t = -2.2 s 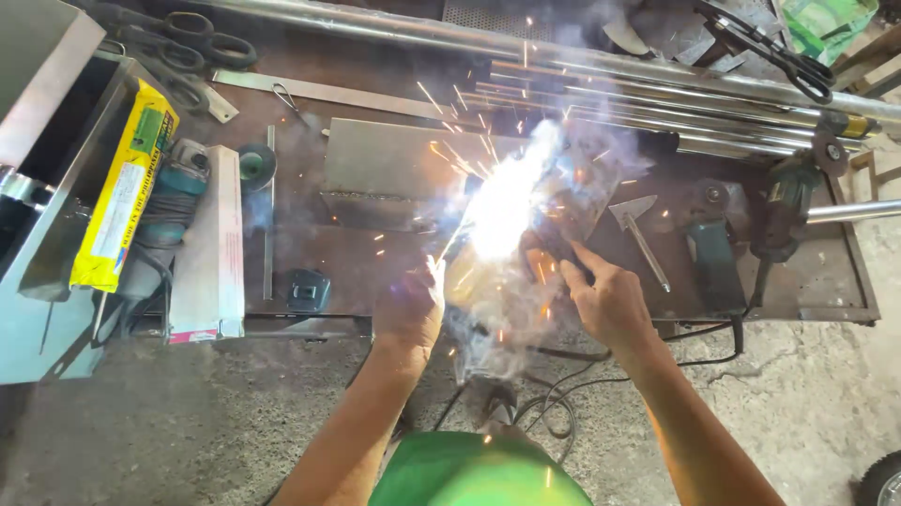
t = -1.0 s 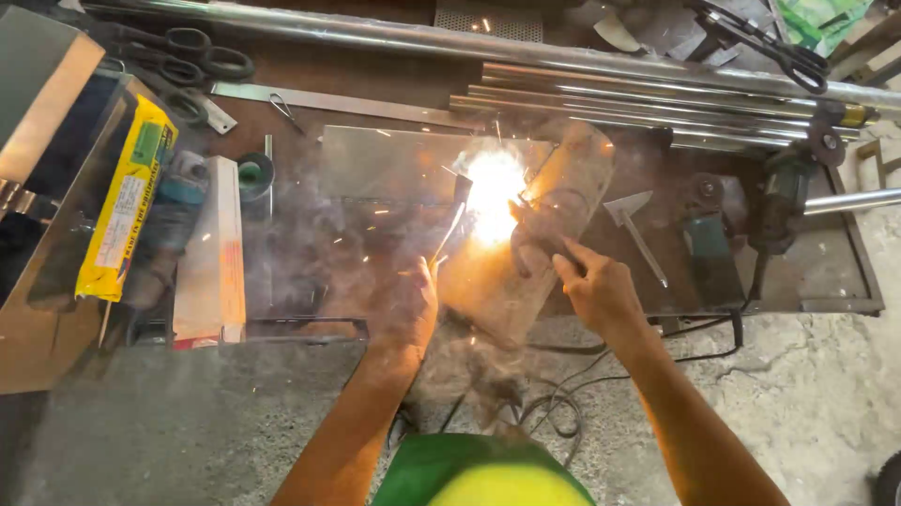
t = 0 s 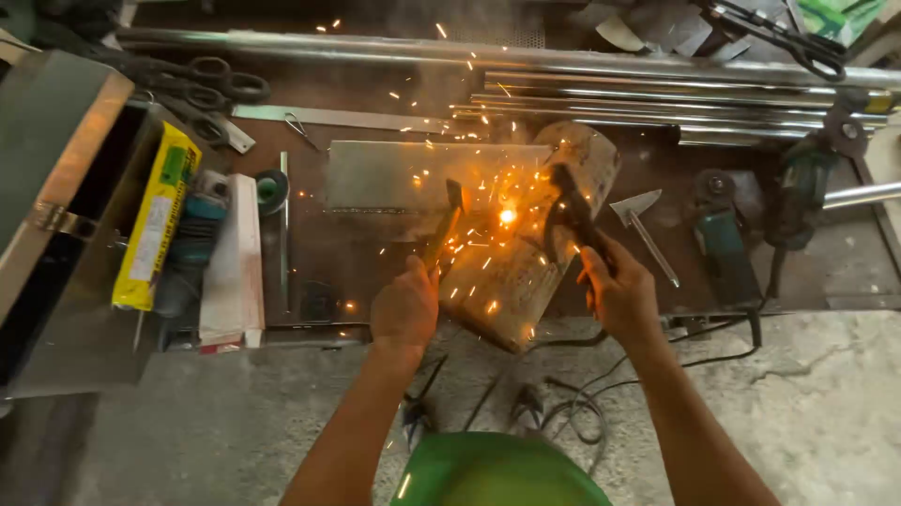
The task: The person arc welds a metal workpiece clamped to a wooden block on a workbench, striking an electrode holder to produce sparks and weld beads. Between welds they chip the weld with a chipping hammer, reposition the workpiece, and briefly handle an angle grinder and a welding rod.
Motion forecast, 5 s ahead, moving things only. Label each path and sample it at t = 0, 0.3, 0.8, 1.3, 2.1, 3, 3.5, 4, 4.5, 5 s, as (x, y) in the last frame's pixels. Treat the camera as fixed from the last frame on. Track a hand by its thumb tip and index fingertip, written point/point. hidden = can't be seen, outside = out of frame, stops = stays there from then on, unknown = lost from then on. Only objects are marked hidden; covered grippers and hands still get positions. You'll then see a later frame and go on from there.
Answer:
yellow-handled chipping hammer: (443, 232) (476, 234) (392, 199) (321, 241) (531, 246) stops
black electrode holder: (580, 218) (620, 240) (658, 294) (733, 377) (699, 387) (696, 431) (688, 420) (706, 344) (725, 339) (705, 332)
long grey welding rod: hidden hidden hidden hidden (253, 314) (261, 328) (383, 293) (622, 225) (584, 198) (550, 169)
left hand: (439, 275)/(411, 263) (451, 268)/(422, 259) (397, 216)/(377, 200) (349, 257)/(340, 263) (267, 339)/(267, 335) (267, 363)/(259, 368) (287, 426)/(284, 426) (627, 318)/(615, 305) (676, 251)/(671, 235) (645, 232)/(643, 212)
right hand: (588, 255)/(589, 242) (626, 271)/(622, 264) (654, 326)/(659, 300) (698, 325)/(688, 332) (685, 368)/(688, 361) (671, 447)/(688, 424) (659, 426)/(672, 415) (674, 350)/(684, 366) (699, 347)/(698, 344) (683, 341)/(685, 341)

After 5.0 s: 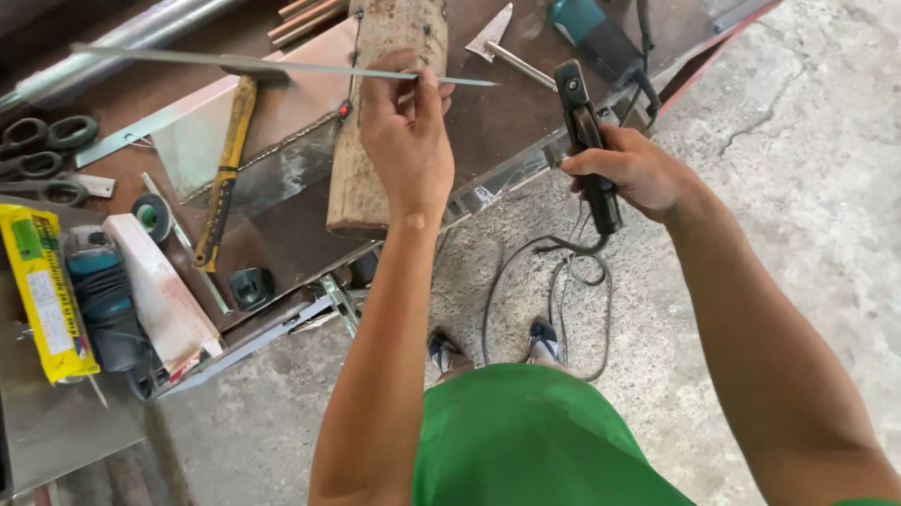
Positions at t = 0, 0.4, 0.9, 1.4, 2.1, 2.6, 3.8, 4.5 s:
yellow-handled chipping hammer: (231, 157) (231, 157) (231, 157) (231, 157) (231, 157) (231, 157) (288, 132) (338, 111)
black electrode holder: (588, 146) (594, 187) (614, 199) (606, 203) (607, 199) (601, 200) (643, 170) (683, 163)
long grey welding rod: (289, 66) (309, 54) (475, 55) (480, 62) (434, 58) (445, 55) outside (610, 22)
left hand: (436, 76)/(418, 57) (471, 86)/(444, 47) (537, 81)/(519, 31) (559, 95)/(546, 49) (567, 111)/(557, 82) (558, 113)/(542, 92) (291, 182)/(283, 197) (327, 147)/(322, 178)
right hand: (569, 167)/(579, 166) (623, 170)/(580, 182) (647, 187)/(600, 185) (647, 191)/(592, 186) (638, 196)/(591, 192) (641, 188)/(580, 190) (623, 178)/(616, 189) (659, 189)/(655, 193)

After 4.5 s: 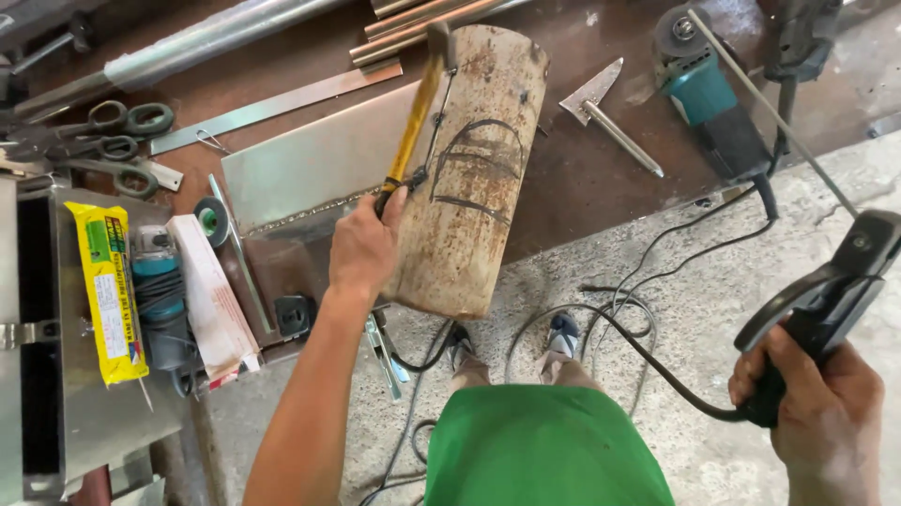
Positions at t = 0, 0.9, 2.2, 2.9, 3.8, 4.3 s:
yellow-handled chipping hammer: (412, 134) (435, 139) (421, 143) (411, 169) (367, 188) (356, 193)
black electrode holder: (824, 312) (817, 323) (795, 317) (792, 301) (623, 336) (561, 303)
long grey welding rod: (774, 115) (746, 114) (716, 117) (720, 108) (558, 144) (497, 135)
left hand: (399, 187)/(385, 210) (412, 197)/(392, 215) (408, 207)/(393, 242) (406, 229)/(391, 261) (360, 248)/(351, 210) (355, 257)/(346, 216)
right hand: (783, 333)/(774, 332) (771, 353)/(753, 337) (745, 360)/(730, 338) (757, 371)/(737, 342) (598, 401)/(645, 368) (541, 358)/(585, 335)

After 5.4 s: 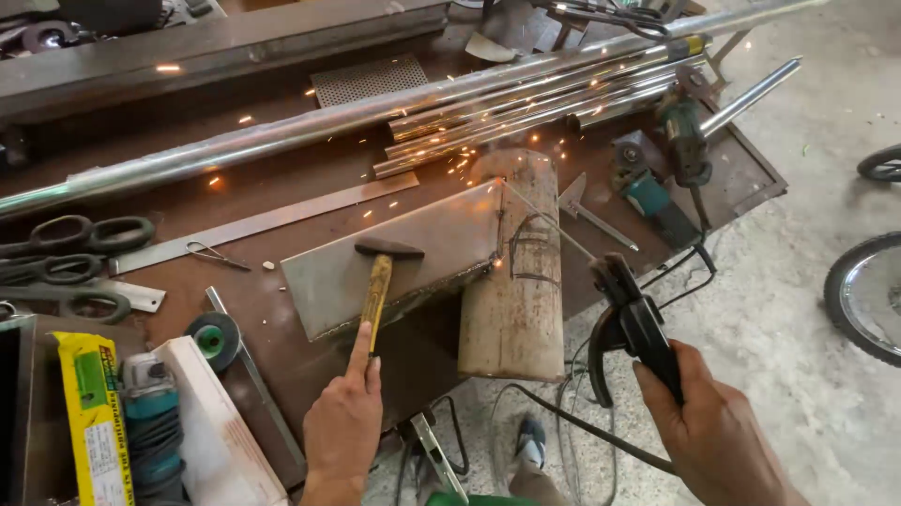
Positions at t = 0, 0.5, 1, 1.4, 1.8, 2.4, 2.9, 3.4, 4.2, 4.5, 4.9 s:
black electrode holder: (633, 323) (636, 329) (585, 364) (680, 340) (661, 343) (650, 345) (635, 346) (631, 343) (675, 329) (634, 352) (623, 346)
long grey welding rod: (549, 222) (549, 221) (517, 245) (581, 201) (560, 220) (551, 225) (547, 230) (546, 231) (589, 231) (549, 234) (551, 248)
left hand: (374, 367)/(360, 324) (373, 370)/(359, 327) (373, 372)/(357, 329) (369, 371)/(354, 331) (368, 375)/(352, 333) (369, 375)/(352, 332) (370, 377)/(354, 333) (365, 375)/(349, 331) stops
right hand: (645, 379)/(655, 358) (646, 379)/(657, 361) (625, 399)/(633, 356) (671, 396)/(682, 373) (661, 397)/(676, 374) (652, 398)/(665, 379) (643, 399)/(655, 375) (638, 393)/(647, 375) (664, 373)/(644, 372) (640, 399)/(647, 379) (631, 399)/(636, 381)

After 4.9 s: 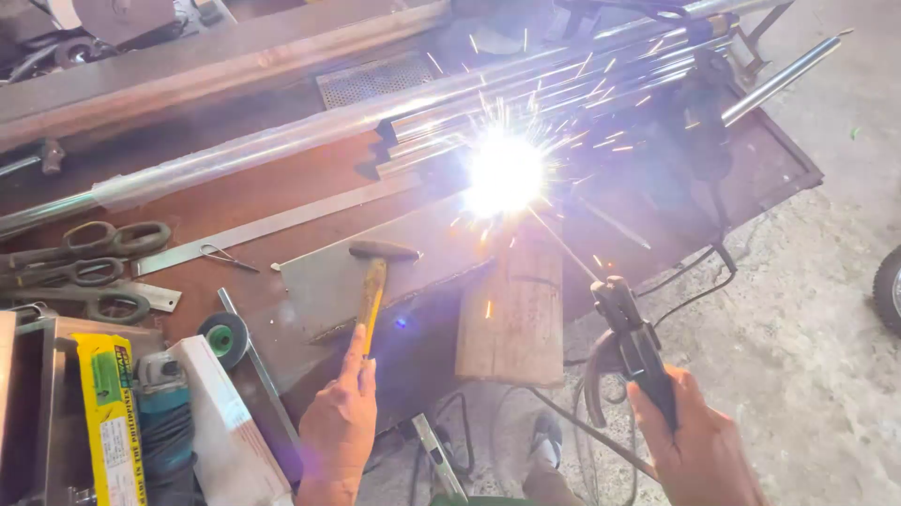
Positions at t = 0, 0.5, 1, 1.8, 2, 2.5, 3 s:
yellow-handled chipping hammer: (372, 298) (370, 303) (369, 306) (362, 311) stops
black electrode holder: (633, 346) (636, 344) (658, 331) (658, 312) stops
long grey welding rod: (560, 245) (559, 243) (566, 230) (559, 226) stops
right hand: (641, 401)/(647, 382) (643, 397)/(649, 376) (668, 381)/(673, 365) (672, 366)/(665, 341) stops

